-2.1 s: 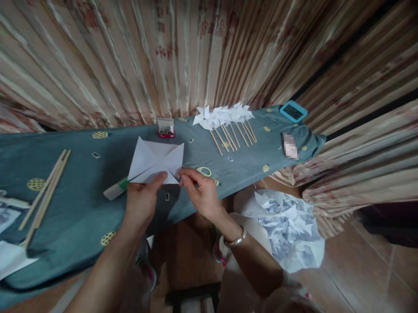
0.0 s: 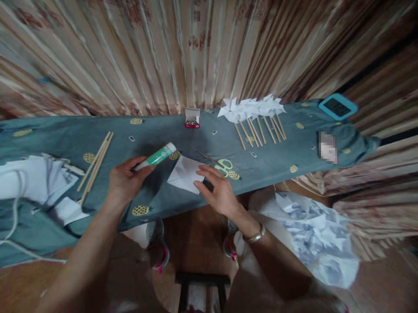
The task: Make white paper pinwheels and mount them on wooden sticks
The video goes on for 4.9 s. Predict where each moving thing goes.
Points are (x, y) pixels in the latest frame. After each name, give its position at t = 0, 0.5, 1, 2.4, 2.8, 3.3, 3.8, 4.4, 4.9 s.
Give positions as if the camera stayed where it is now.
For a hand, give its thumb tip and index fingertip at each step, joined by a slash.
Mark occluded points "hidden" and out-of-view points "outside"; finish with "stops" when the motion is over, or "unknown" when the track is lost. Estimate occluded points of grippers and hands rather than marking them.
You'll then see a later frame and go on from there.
green and white glue stick: (155, 158) (202, 178) (213, 165) (194, 165) (189, 168) (184, 170) (182, 165) stops
white glue stick cap: (140, 166) (187, 192) (154, 174) (156, 170) stops
left hand: (157, 166)/(153, 161) (195, 182)/(195, 186) (167, 172)/(165, 169) (198, 201)/(198, 181) (199, 202)/(197, 181) (197, 200)/(196, 183) (196, 198)/(196, 185) (198, 201)/(197, 183) (198, 201)/(198, 183)
right hand: (195, 183)/(194, 175) (201, 177)/(197, 174) (218, 156)/(215, 164) (191, 175)/(194, 159) (189, 176)/(189, 167) (186, 176)/(186, 165) (182, 174)/(182, 162) (183, 173)/(187, 163) (186, 175)/(190, 167)

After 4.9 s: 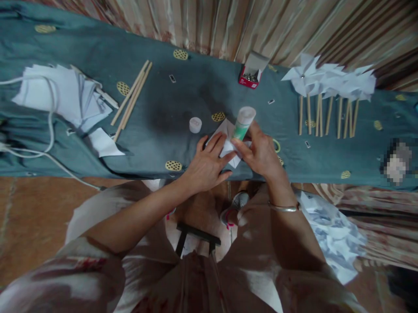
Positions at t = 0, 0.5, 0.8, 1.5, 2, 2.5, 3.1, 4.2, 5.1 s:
green and white glue stick: (242, 126) (243, 130) (241, 130) (243, 126) (243, 129) (241, 127) (283, 127) (267, 131) (261, 133)
white glue stick cap: (195, 124) (195, 124) (195, 124) (195, 124) (195, 124) (195, 124) (195, 124) (233, 136) (234, 137)
left hand: (230, 173)/(235, 154) (231, 174)/(235, 154) (232, 174)/(233, 155) (231, 174)/(235, 155) (232, 174)/(235, 155) (232, 174)/(234, 155) (232, 167)/(233, 145) (240, 146)/(232, 133) (240, 147)/(231, 135)
right hand: (231, 140)/(236, 133) (231, 144)/(236, 136) (229, 145)/(231, 136) (230, 141)/(233, 130) (231, 144)/(234, 136) (229, 141)/(233, 132) (275, 129)/(267, 131) (264, 133)/(260, 133) (257, 135)/(254, 136)

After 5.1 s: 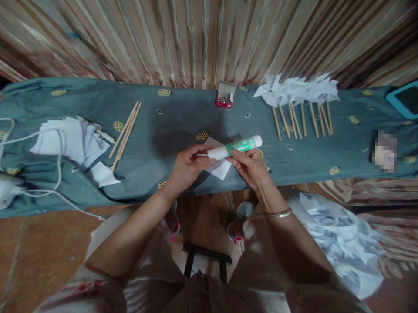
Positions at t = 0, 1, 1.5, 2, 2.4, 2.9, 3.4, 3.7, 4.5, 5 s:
green and white glue stick: (238, 147) (208, 132) (163, 126) (167, 127) stops
white glue stick cap: (214, 154) (189, 142) (150, 134) (154, 137) stops
left hand: (220, 162)/(213, 152) (194, 147)/(188, 140) (156, 136)/(148, 131) (215, 176)/(217, 172) (215, 175)/(218, 173) (216, 179)/(218, 177) (216, 177)/(220, 174) (215, 175)/(219, 172) stops
right hand: (231, 150)/(232, 151) (226, 150)/(227, 141) (230, 161)/(229, 157) (229, 176)/(218, 166) (222, 181)/(219, 168) (224, 172)/(220, 174) (222, 168)/(219, 169) (221, 167)/(219, 168) (223, 167)/(220, 168) (224, 169)/(214, 165)

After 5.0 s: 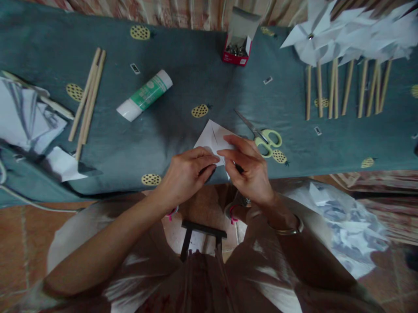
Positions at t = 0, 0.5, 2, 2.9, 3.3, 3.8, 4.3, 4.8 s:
left hand: (215, 165)/(222, 162) (215, 169)/(219, 164) (215, 173)/(216, 170) (215, 181)/(221, 174) (215, 180)/(219, 173) stops
right hand: (228, 160)/(214, 155) (225, 164)/(209, 154) (236, 167)/(224, 158) (224, 168)/(221, 169) (222, 163)/(221, 166) (222, 163)/(222, 163) (222, 164)/(218, 162) (224, 168)/(214, 164)

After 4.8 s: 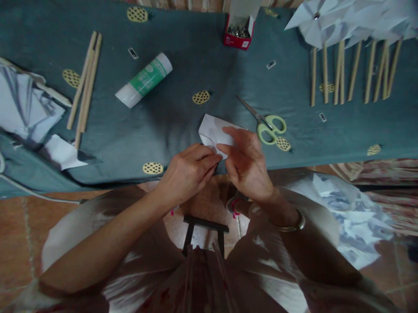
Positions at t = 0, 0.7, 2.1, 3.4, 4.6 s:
right hand: (227, 155)/(215, 151) (241, 150)/(227, 130) (239, 159)/(227, 146) (231, 153)/(227, 155) (222, 148)/(219, 150)

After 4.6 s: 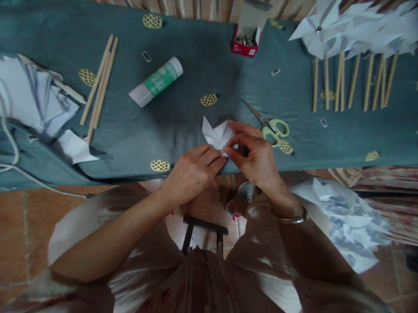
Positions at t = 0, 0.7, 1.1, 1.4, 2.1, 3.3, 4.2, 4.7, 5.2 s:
right hand: (227, 148)/(225, 150) (225, 149)/(224, 146) (226, 149)/(222, 145) (226, 149)/(220, 147) (229, 156)/(213, 146) (243, 148)/(232, 137) (237, 161)/(236, 157) (231, 154)/(229, 156) (231, 151)/(228, 154)

